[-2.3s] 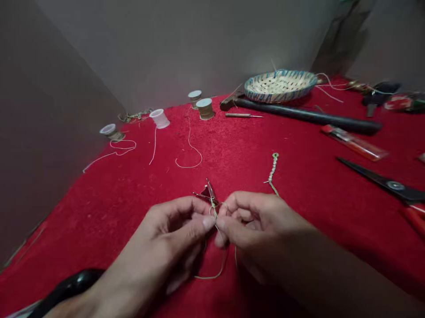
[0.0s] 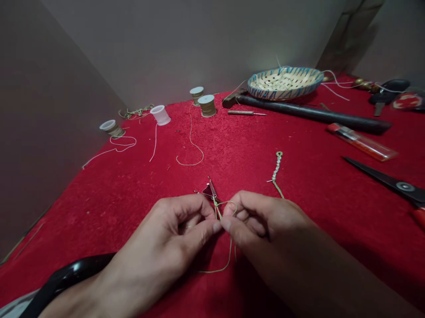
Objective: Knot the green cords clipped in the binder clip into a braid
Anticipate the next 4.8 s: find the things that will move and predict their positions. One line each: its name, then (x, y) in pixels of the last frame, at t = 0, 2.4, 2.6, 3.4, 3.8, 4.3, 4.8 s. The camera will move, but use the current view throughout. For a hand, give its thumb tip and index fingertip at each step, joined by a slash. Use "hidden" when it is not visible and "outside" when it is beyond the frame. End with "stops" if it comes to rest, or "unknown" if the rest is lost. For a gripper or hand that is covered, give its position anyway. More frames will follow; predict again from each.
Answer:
green cords: (218, 211) (222, 222) (225, 221) (216, 220) (216, 220) (218, 218) (224, 214)
left hand: (234, 224)/(212, 242) (228, 217)/(214, 233) (231, 211)/(210, 236) (223, 207)/(216, 222) (224, 210)/(211, 238) (218, 219)/(220, 236) (199, 214)/(195, 238)

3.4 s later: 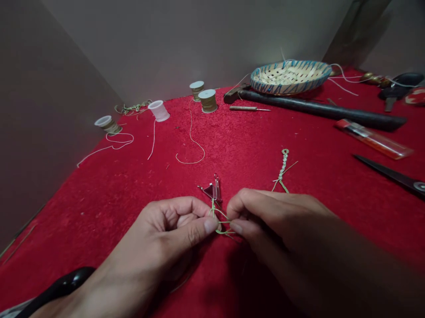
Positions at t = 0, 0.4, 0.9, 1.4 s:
green cords: (219, 223) (220, 223) (222, 220) (228, 216)
left hand: (228, 209)/(219, 225) (229, 213)/(214, 242) (222, 223)/(223, 239) (201, 216)/(197, 241)
right hand: (228, 218)/(235, 233) (213, 222)/(219, 217) (232, 244)/(232, 244) (246, 217)/(248, 240)

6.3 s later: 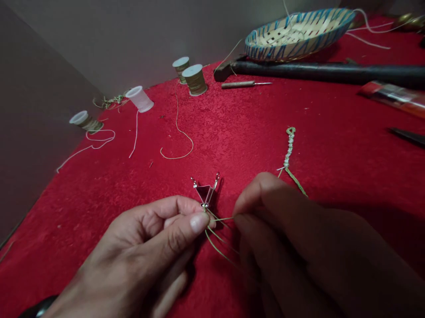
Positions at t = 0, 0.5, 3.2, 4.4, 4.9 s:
green cords: hidden (213, 225) (204, 223) (208, 235) (204, 233)

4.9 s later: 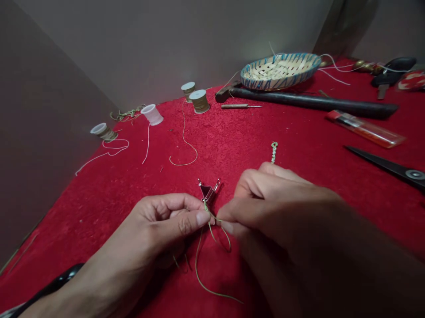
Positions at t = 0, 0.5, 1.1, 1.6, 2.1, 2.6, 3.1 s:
green cords: (206, 219) (203, 216) (204, 229) (204, 233) (206, 220) (201, 218) (194, 219)

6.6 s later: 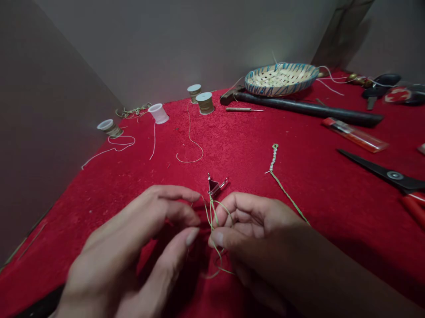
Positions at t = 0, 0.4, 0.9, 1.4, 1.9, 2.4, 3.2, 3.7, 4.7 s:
left hand: (203, 221)/(198, 222) (214, 220)/(214, 224) (215, 217)/(213, 226) (228, 223)/(209, 237) (225, 228)/(209, 247) (219, 226)/(212, 242) (216, 229)/(205, 247) (211, 227)/(211, 247) (223, 239)/(220, 250)
right hand: (211, 239)/(214, 230) (209, 240)/(217, 226) (211, 244)/(213, 228) (216, 236)/(217, 217) (219, 238)/(216, 213) (220, 236)/(214, 236) (207, 234)/(211, 235) (203, 241)/(208, 240) (222, 243)/(214, 259)

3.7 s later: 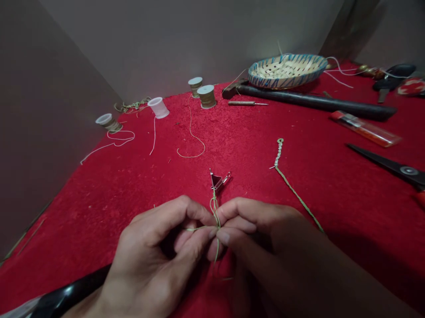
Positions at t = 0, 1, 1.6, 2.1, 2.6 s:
left hand: (214, 223)/(214, 244) (226, 235)/(223, 246) (219, 236)/(208, 240) (214, 228)/(212, 246) (241, 245)/(217, 242)
right hand: (206, 237)/(211, 236) (225, 239)/(216, 256) (235, 230)/(221, 245) (223, 229)/(221, 249) (223, 238)/(229, 264)

